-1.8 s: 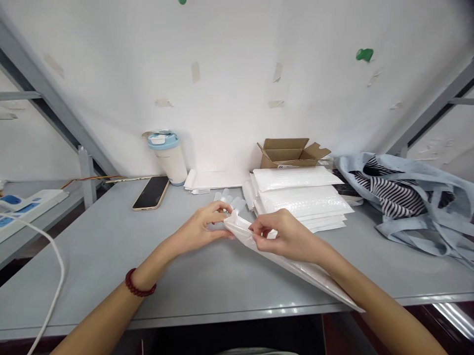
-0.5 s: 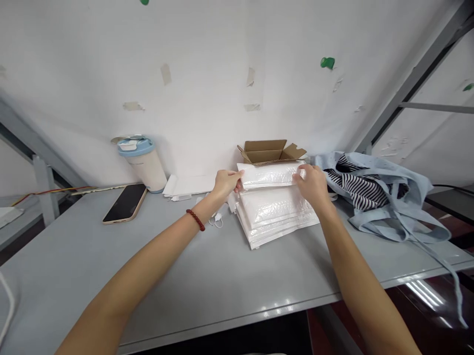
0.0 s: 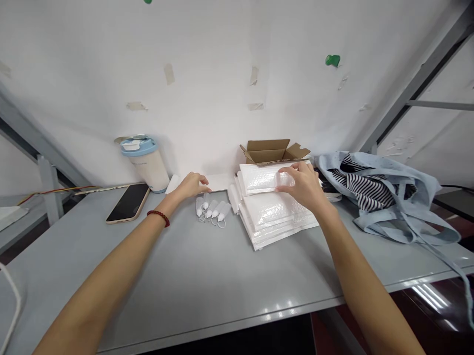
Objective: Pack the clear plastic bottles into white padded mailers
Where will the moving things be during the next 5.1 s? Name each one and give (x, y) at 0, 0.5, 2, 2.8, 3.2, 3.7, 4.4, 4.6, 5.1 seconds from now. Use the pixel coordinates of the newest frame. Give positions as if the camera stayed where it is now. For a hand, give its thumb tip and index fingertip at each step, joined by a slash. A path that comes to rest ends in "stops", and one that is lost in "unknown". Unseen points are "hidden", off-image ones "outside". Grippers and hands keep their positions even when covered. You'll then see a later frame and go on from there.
white padded mailer: (206, 182) (206, 182) (188, 208) (202, 252) (221, 265) (228, 273) (223, 275) (225, 272) (225, 278)
left hand: (211, 190)/(209, 187) (206, 188)/(208, 190) (204, 222)/(216, 214) (183, 218)/(191, 216) (202, 249)/(199, 250) (181, 204)/(184, 193) (188, 241)/(196, 234) (192, 207)/(195, 210) (194, 218)/(192, 220)
right hand: (276, 185)/(279, 173) (287, 180)/(283, 174) (219, 277)/(194, 224) (225, 266)/(210, 223) (216, 273)/(207, 230) (220, 266)/(210, 237) (220, 262)/(212, 227) (219, 264)/(211, 227) (217, 275)/(206, 236)

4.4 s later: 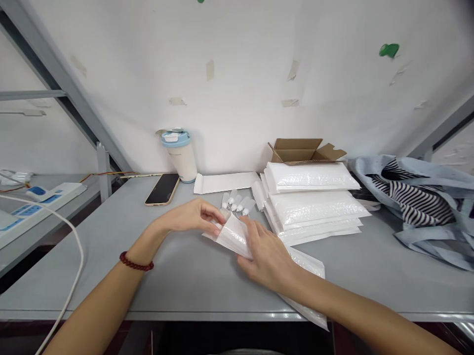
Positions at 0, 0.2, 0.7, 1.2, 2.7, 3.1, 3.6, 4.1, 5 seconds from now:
small clear plastic bottle: (225, 199) (225, 199) (223, 200) (216, 203) (224, 201) (210, 207) (222, 213) hidden hidden
left hand: (219, 229)/(225, 224) (222, 198)/(223, 201) (220, 209)/(217, 211) (207, 208)/(203, 213) (227, 196)/(231, 202) (203, 192)/(203, 200) (221, 217)/(224, 212) (226, 218)/(222, 221) (225, 223)/(229, 220)
right hand: (246, 254)/(239, 219) (246, 255)/(238, 219) (243, 265)/(234, 228) (244, 261)/(236, 224) (243, 260)/(236, 227) (244, 249)/(243, 214) (244, 249)/(243, 214) (244, 248)/(244, 213) (239, 238)/(247, 208)

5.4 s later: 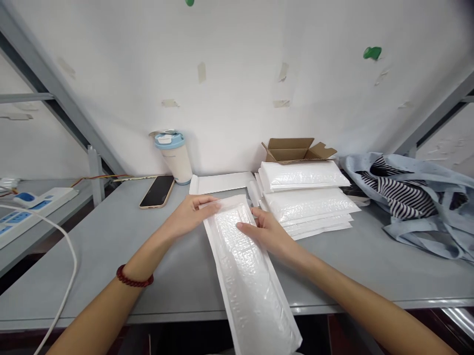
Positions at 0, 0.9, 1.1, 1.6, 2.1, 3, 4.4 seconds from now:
white padded mailer: (250, 271) (288, 275) (297, 270) (319, 208) (315, 196) stops
white padded mailer: (221, 182) (221, 182) (221, 182) (221, 182) (221, 182) (221, 179) (238, 246)
left hand: (223, 205)/(226, 207) (228, 221)/(235, 214) (235, 207)/(234, 210) (281, 202)/(269, 207) (273, 191)/(270, 194) (187, 182)/(192, 182) (204, 213)/(208, 211)
right hand: (237, 223)/(237, 220) (242, 212)/(240, 221) (246, 212)/(237, 230) (227, 259)/(226, 267) (228, 257)/(229, 265) (245, 217)/(245, 223) (245, 228)/(238, 213)

